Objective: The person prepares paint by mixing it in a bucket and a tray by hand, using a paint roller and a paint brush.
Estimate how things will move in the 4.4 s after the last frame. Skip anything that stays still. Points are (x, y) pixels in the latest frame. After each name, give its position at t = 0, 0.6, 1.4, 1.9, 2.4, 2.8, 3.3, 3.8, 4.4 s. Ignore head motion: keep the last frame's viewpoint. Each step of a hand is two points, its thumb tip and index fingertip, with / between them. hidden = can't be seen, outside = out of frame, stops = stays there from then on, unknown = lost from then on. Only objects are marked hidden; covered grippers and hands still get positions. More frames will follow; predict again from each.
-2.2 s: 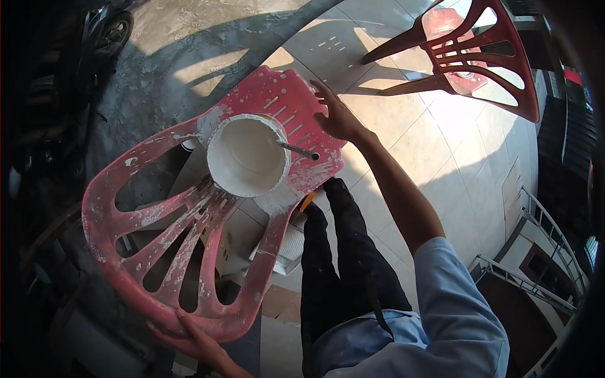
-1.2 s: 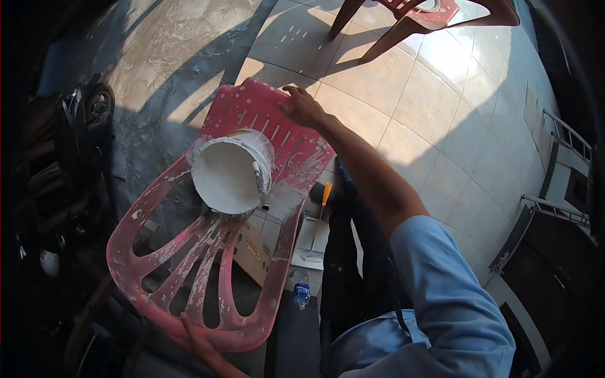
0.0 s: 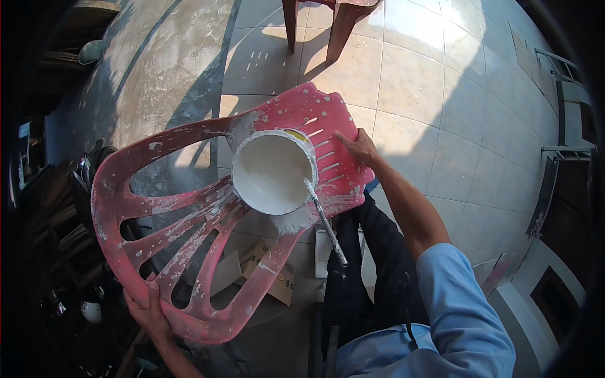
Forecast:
white paint bucket: (274, 171) (281, 187) stops
metal stirring rod: (323, 219) (325, 249) (268, 238) (257, 275) (274, 296) (251, 302) (268, 293) (259, 261) (261, 256)
left hand: (150, 284)/(135, 273) (148, 284)/(135, 271) (119, 250)/(113, 248) (120, 251)/(110, 246) (123, 239)/(103, 236) stops
right hand: (344, 137)/(362, 139) (340, 218)/(361, 176) (262, 204)/(290, 230) (239, 249)/(273, 270) (255, 273)/(285, 289) (226, 296)/(270, 299) (225, 277)/(256, 280) (209, 236)/(250, 250) (208, 224)/(248, 244)

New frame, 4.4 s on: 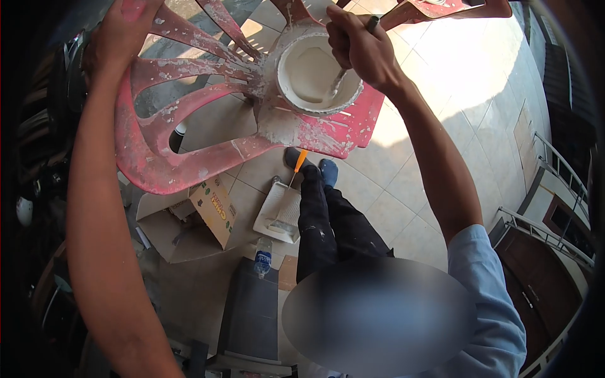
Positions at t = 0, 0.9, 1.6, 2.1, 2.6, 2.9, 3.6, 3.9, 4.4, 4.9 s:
metal stirring rod: (350, 60) (348, 47) (355, 28) (353, 46) (349, 44) (367, 27) (346, 92) (363, 39) (353, 49) (353, 48)
left hand: (161, 1)/(126, 2) outside outside outside outside outside outside outside outside outside
right hand: outside/(352, 40) (361, 1)/(354, 40) outside/(366, 23) (377, 7)/(371, 42) (388, 0)/(374, 35) outside/(391, 22) (353, 46)/(355, 88) outside/(383, 35) (381, 9)/(373, 42) (384, 11)/(377, 48)

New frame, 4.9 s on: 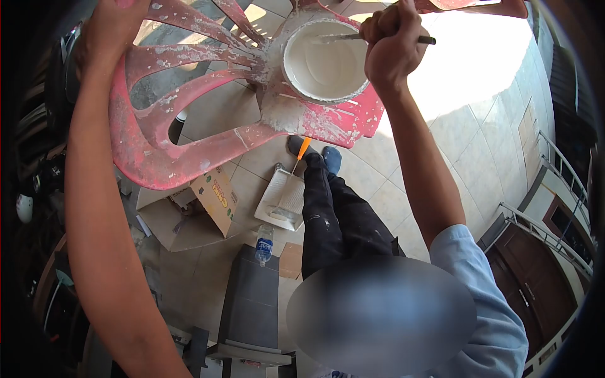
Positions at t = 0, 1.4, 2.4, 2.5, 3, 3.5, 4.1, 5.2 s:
metal stirring rod: (371, 37) (379, 11) (394, 47) (393, 6) (400, 11) (390, 31) (389, 18) (386, 4)
right hand: (405, 0)/(396, 38) outside (434, 1)/(432, 33) outside outside/(428, 11) outside/(422, 21) outside/(420, 9) outside/(405, 10)

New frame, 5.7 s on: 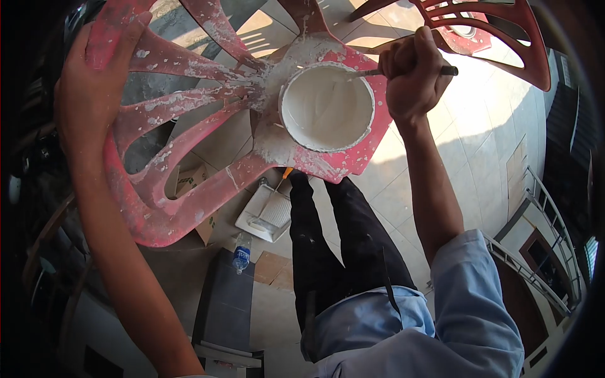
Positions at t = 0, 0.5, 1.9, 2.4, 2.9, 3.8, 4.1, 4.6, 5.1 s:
metal stirring rod: (393, 72) (385, 82) (387, 122) (384, 130) (394, 128) (346, 173) (391, 72) (401, 80) (390, 96)
right hand: (424, 41)/(401, 80) (404, 49)/(389, 87) (410, 93)/(407, 137) (401, 111)/(400, 145) (418, 106)/(407, 144) (352, 164)/(357, 191) (411, 40)/(389, 84) (419, 46)/(403, 95) (395, 57)/(380, 104)

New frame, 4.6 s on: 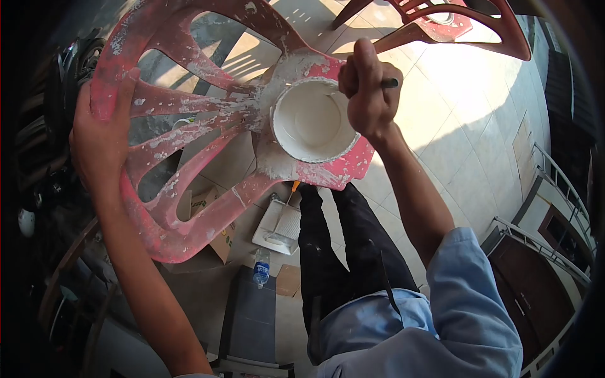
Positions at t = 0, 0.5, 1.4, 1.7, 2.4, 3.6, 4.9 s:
metal stirring rod: (361, 88) (351, 105) (383, 129) (330, 163) (381, 97) (344, 164) (332, 151)
right hand: (369, 52)/(367, 100) (347, 69)/(347, 114) (399, 106)/(386, 139) (343, 148)/(343, 183) (388, 64)/(374, 103) (352, 139)/(357, 178) (335, 125)/(338, 165)

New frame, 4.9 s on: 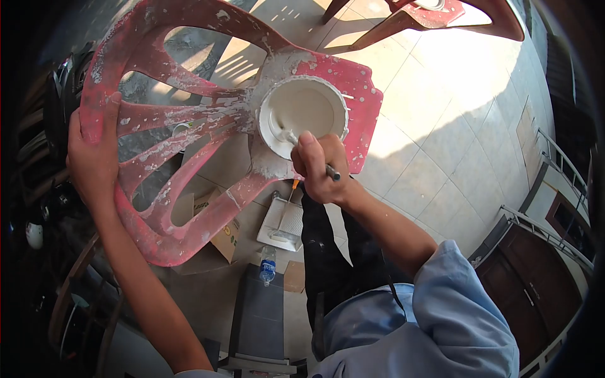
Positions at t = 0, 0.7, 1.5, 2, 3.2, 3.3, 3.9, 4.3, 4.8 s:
metal stirring rod: (308, 152) (341, 91) (343, 94) (319, 115) (334, 136) (331, 83) (351, 100) (350, 93) (348, 88)
left hand: (116, 96)/(96, 102) (115, 98)/(96, 105) (115, 101)/(96, 106) (111, 102)/(83, 110) (107, 109)/(71, 115) (112, 109)/(75, 113) (253, 161)/(240, 157) (277, 149)/(273, 152) (282, 151)/(278, 149)
right hand: (306, 128)/(314, 166) (338, 59)/(346, 101) (362, 54)/(358, 97) (338, 74)/(336, 114) (346, 96)/(361, 131) (336, 34)/(345, 73) (340, 85)/(336, 79) (327, 88)/(328, 87) (324, 86)/(328, 86)

